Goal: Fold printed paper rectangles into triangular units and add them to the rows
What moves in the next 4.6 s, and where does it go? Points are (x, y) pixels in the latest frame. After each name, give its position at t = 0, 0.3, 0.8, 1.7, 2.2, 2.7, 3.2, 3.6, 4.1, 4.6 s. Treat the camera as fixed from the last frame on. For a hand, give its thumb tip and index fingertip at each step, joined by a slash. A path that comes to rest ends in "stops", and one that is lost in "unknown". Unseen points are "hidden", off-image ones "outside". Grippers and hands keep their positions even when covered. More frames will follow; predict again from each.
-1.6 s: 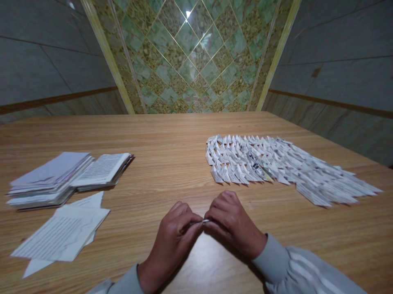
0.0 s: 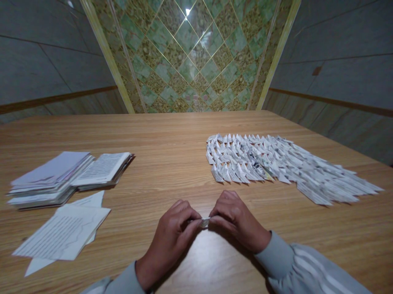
folded printed paper boat: (205, 222) (205, 222) (205, 215) (205, 223) (205, 214) (208, 229) (205, 220) (206, 222) (204, 218) (201, 212)
left hand: (202, 219)/(200, 227) (203, 220)/(203, 227) (196, 212)/(196, 221) (203, 218)/(202, 230) (196, 212)/(199, 218) (211, 224)/(220, 220) (209, 223)/(212, 210) (209, 226)/(213, 209) (204, 219)/(206, 205) (198, 215)/(197, 215)
right hand: (208, 220)/(212, 222) (207, 221)/(211, 222) (212, 210)/(217, 217) (208, 211)/(213, 221) (214, 205)/(218, 215) (211, 213)/(208, 214) (207, 217)/(207, 216) (205, 220)/(207, 217) (210, 217)/(207, 213) (213, 218)/(204, 218)

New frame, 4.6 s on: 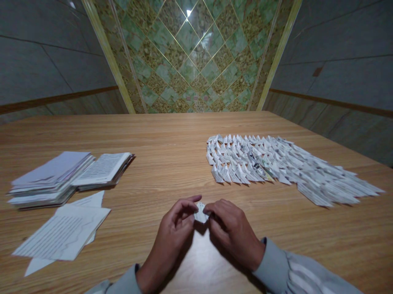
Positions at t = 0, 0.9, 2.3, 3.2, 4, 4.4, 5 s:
left hand: (198, 216)/(197, 216) (204, 222)/(203, 212) (206, 223)/(205, 224) (201, 217)/(201, 221) (200, 215)/(199, 221) (199, 216)/(198, 220) (199, 215)/(198, 218)
right hand: (213, 219)/(204, 219) (204, 220)/(204, 222) (207, 217)/(209, 222) (207, 213)/(211, 220) (208, 216)/(210, 220) stops

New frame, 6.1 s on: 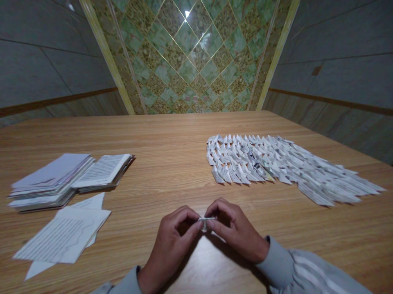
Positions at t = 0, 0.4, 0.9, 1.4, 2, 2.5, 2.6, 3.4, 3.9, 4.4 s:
left hand: (205, 221)/(202, 230) (206, 223)/(204, 230) (205, 225)/(205, 232) (202, 224)/(203, 231) (203, 222)/(204, 230) (202, 218)/(200, 222) (201, 217)/(199, 223) (207, 222)/(207, 228) stops
right hand: (206, 222)/(208, 224) (207, 218)/(208, 223) (205, 223)/(210, 231) (206, 223)/(208, 225) (207, 220)/(208, 223) (212, 212)/(214, 219) (210, 216)/(212, 221) stops

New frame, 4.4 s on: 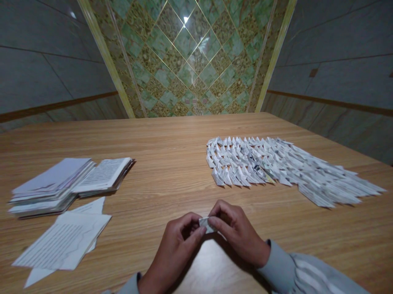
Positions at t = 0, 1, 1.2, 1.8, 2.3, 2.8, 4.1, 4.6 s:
left hand: (206, 226)/(206, 230) (206, 223)/(207, 225) (204, 223)/(206, 232) (201, 220)/(199, 223) (205, 224)/(204, 227) (205, 225)/(206, 231) (201, 220)/(202, 230) (198, 219)/(198, 224)
right hand: (208, 218)/(213, 226) (210, 215)/(212, 221) (208, 217)/(211, 222) (209, 216)/(209, 216) (209, 223)/(210, 226) (207, 224)/(206, 223) (206, 225)/(202, 223) (200, 221)/(202, 228)

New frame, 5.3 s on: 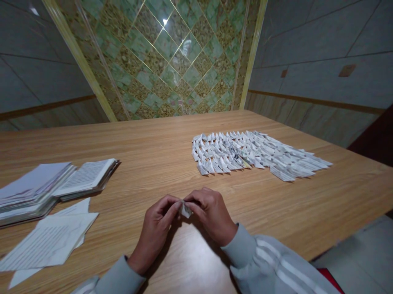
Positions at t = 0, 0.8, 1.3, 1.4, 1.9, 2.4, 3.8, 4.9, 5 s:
folded printed paper boat: (185, 210) (193, 207) (188, 193) (189, 194) (191, 200) (188, 206) (192, 208) (195, 209) (195, 210)
left hand: (181, 203)/(182, 212) (191, 204)/(193, 212) (173, 193)/(175, 199) (171, 193)/(173, 199) (192, 213)/(186, 193) (190, 211)/(181, 215) (193, 209)/(190, 209) (193, 209)/(194, 218) (194, 210)/(195, 218)
right hand: (185, 204)/(183, 207) (192, 204)/(196, 208) (204, 189)/(205, 192) (206, 188)/(206, 191) (204, 197)/(202, 200) (193, 208)/(196, 209) (196, 213)/(199, 213) (198, 211)/(202, 213) (198, 212)/(203, 215)

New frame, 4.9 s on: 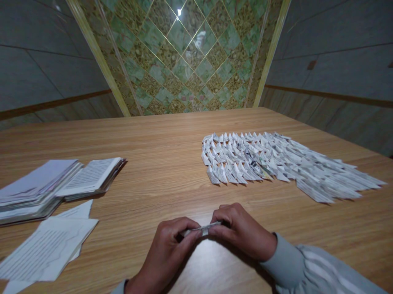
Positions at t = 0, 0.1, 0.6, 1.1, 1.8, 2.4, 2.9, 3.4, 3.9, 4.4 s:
folded printed paper boat: (204, 229) (204, 231) (199, 229) (201, 231) (199, 220) (199, 218) (226, 214) (274, 200) (306, 191) (302, 189)
left hand: (202, 231)/(203, 241) (203, 233)/(204, 242) (201, 234)/(199, 245) (203, 236)/(202, 246) (193, 217)/(193, 226) (187, 212)/(190, 233) (190, 219)/(196, 212) (190, 215)/(193, 208) (190, 217)/(194, 210) (190, 218)/(195, 212)
right hand: (207, 231)/(213, 235) (208, 233)/(213, 237) (210, 227)/(217, 231) (206, 233)/(213, 238) (210, 217)/(212, 237) (213, 216)/(214, 225) (247, 215)/(247, 221) unknown

